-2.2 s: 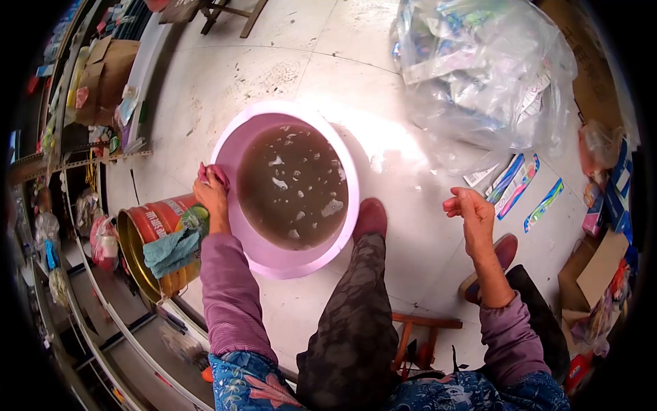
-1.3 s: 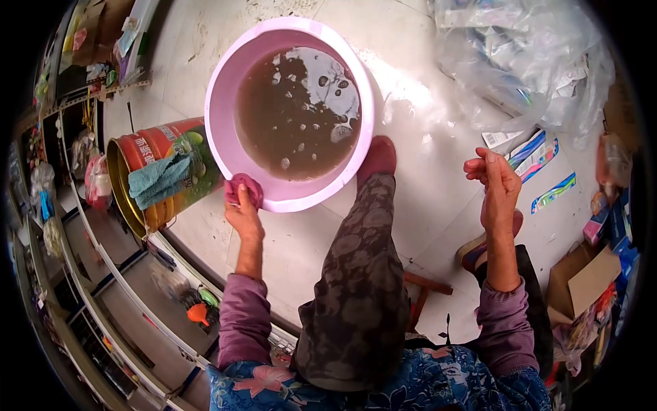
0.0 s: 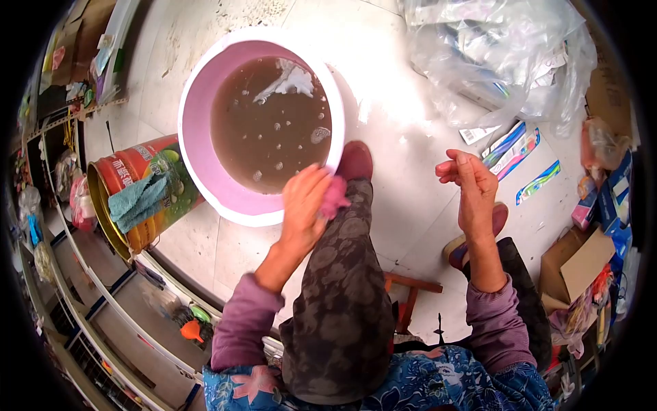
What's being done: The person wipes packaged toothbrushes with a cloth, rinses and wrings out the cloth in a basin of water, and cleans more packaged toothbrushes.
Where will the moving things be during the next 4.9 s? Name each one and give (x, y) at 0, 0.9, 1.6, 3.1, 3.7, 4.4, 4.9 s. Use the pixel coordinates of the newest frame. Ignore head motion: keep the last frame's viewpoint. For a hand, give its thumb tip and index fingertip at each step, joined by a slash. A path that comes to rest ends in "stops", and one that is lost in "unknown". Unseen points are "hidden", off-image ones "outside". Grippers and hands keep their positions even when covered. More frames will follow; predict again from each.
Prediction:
pink cloth: (334, 196) (240, 82) (253, 186) (301, 122) (300, 126) (298, 133) (295, 137)
left hand: (313, 206)/(323, 177) (241, 74)/(240, 75) (259, 188)/(253, 184) (258, 107)/(244, 101) (302, 137)/(302, 125) (286, 150)/(289, 147) (202, 161)/(219, 147)
right hand: (464, 156)/(447, 154) (482, 158)/(466, 155) (469, 161)/(454, 159) (296, 139)/(295, 104) (296, 146)/(292, 109) (298, 145)/(294, 112) (298, 129)/(297, 117)

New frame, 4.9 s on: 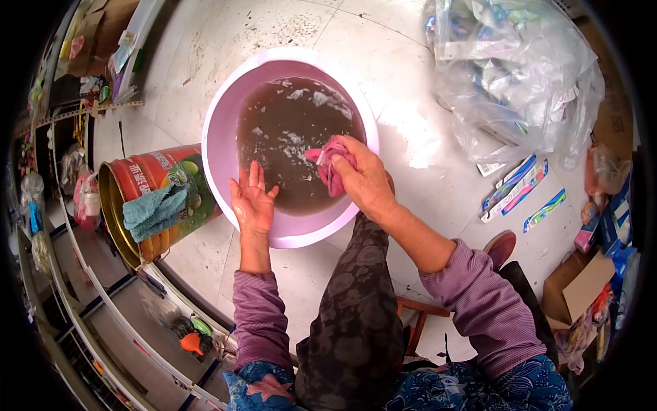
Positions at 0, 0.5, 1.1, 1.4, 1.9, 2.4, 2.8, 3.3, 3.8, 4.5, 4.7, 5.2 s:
pink cloth: (333, 164) (333, 133) (270, 170) (252, 165) (288, 167) (289, 178) (269, 169) (284, 182) (268, 170) (317, 170) (283, 181) (293, 184)
left hand: (227, 178)/(243, 164) (235, 174)/(264, 159) (239, 168)/(269, 143) (238, 156)/(266, 135) (254, 155)/(276, 141) (265, 160)/(292, 153) (247, 166)/(268, 156) (249, 159)/(264, 158) (226, 173)/(248, 149) (274, 172)/(302, 164) (263, 169)/(288, 162) (255, 162)/(287, 155)
right hand: (337, 156)/(335, 144) (327, 159)/(321, 130) (258, 229)/(249, 205) (248, 193)/(245, 175) (292, 117)/(292, 132) (291, 186)/(283, 175) (259, 215)/(260, 199) (287, 135)/(296, 138) (288, 185)/(271, 147) (292, 193)/(289, 190) (297, 222)/(283, 215) (293, 162)/(296, 161)

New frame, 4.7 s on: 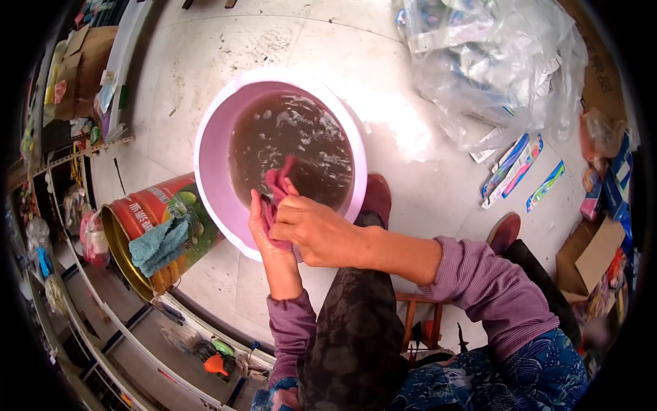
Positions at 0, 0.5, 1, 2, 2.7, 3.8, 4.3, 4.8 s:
pink cloth: (275, 202) (286, 204) (291, 203) hidden (259, 206) hidden hidden (251, 187)
left hand: (255, 193)/(279, 182) (246, 188)/(276, 176) (299, 212)/(306, 182) (301, 187)/(291, 185) (246, 252)/(281, 229) (274, 208)/(261, 190) (291, 187)/(281, 181) (248, 201)/(239, 191)
right hand: (293, 241)/(279, 236) (281, 183)/(285, 181) (268, 193)/(279, 178) (265, 174)/(267, 164) (223, 187)/(190, 192) (234, 191)/(232, 173) (261, 171)/(264, 158) (285, 148)/(281, 141)

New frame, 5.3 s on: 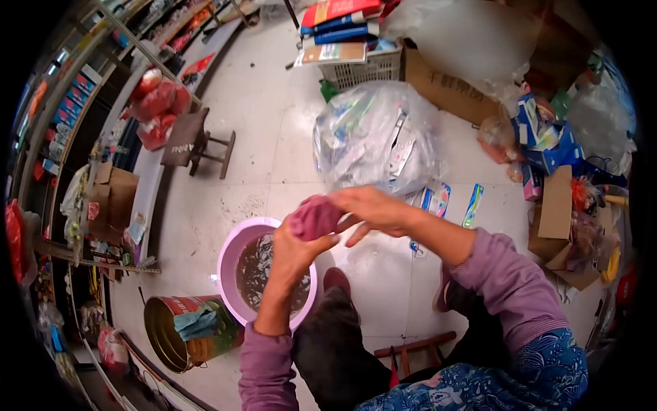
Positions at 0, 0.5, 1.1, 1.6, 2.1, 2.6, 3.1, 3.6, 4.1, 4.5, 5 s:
pink cloth: (314, 218) (455, 219) (468, 229) (474, 233) (468, 211) (412, 266) (395, 269) (406, 258) (385, 257) (373, 244) (405, 234)
left hand: (334, 240)/(312, 216) (422, 217)/(426, 206) (453, 224)/(444, 204) (477, 239)/(477, 229) (431, 217)/(426, 213) (421, 239)/(437, 241) (401, 234)/(414, 228) (394, 235)/(404, 224) (390, 233)/(397, 218) (414, 230)/(407, 209) (440, 231)/(430, 201)
right hand: (331, 199)/(324, 204) (485, 222)/(473, 202) (476, 217)/(468, 202) (479, 207)/(464, 231) (497, 193)/(484, 204) (483, 235)/(437, 229) (397, 210)/(381, 178) (413, 137)/(370, 119) (366, 167)/(360, 151) (402, 230)/(382, 211) (429, 204)/(398, 194)

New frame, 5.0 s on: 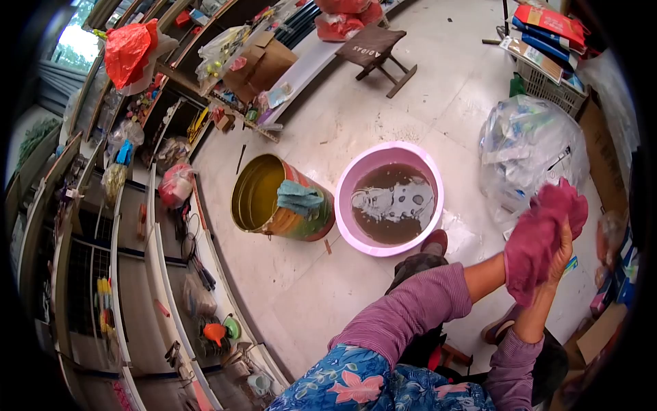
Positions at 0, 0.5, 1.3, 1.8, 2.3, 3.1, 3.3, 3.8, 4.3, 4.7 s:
pink cloth: (542, 236) (558, 242) (493, 286) (499, 283) (552, 260) (549, 241) (542, 237) (565, 253) (543, 254) (568, 270)
left hand: (562, 252)/(570, 225) (565, 260)/(578, 228) (530, 277)/(537, 267) (554, 239)/(555, 241) (563, 228)/(572, 219) (547, 195)/(554, 199) (551, 196)/(552, 199) (560, 221)/(565, 234) (546, 225)/(547, 223) (559, 204)/(557, 207)
right hand: (571, 225)/(555, 203) (566, 231)/(558, 217) (474, 294)/(483, 283) (490, 313)/(493, 296) (565, 262)/(561, 238) (575, 251)/(559, 234) (538, 262)/(530, 251) (588, 257)/(582, 243) (558, 264)/(566, 238) (574, 262)/(579, 251)

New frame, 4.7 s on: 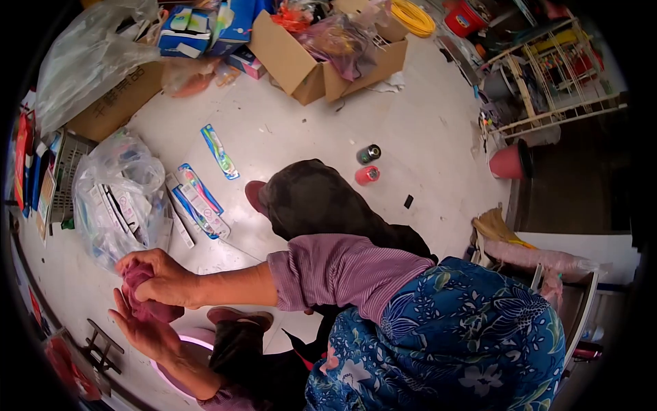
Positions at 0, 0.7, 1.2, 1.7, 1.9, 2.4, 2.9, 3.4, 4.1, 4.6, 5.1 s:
pink cloth: (149, 293) (161, 221) (206, 256) (282, 288) (298, 310) (314, 306) (311, 295) (306, 291) (299, 288) (294, 285) (272, 286)
left hand: (110, 310)/(117, 285) (117, 289)/(127, 272) (118, 289)/(124, 272) (126, 274)/(133, 260) (145, 265)/(148, 258) (242, 264)/(233, 256) (237, 267)/(228, 259) (239, 270)/(235, 264) unknown
right hand: (137, 297)/(127, 283) (123, 208)/(139, 213) (186, 270)/(182, 266) (271, 300)/(261, 295) (292, 318)/(286, 315) (296, 324)/(287, 315) (282, 306)/(282, 301) (282, 300)/(283, 296) unknown

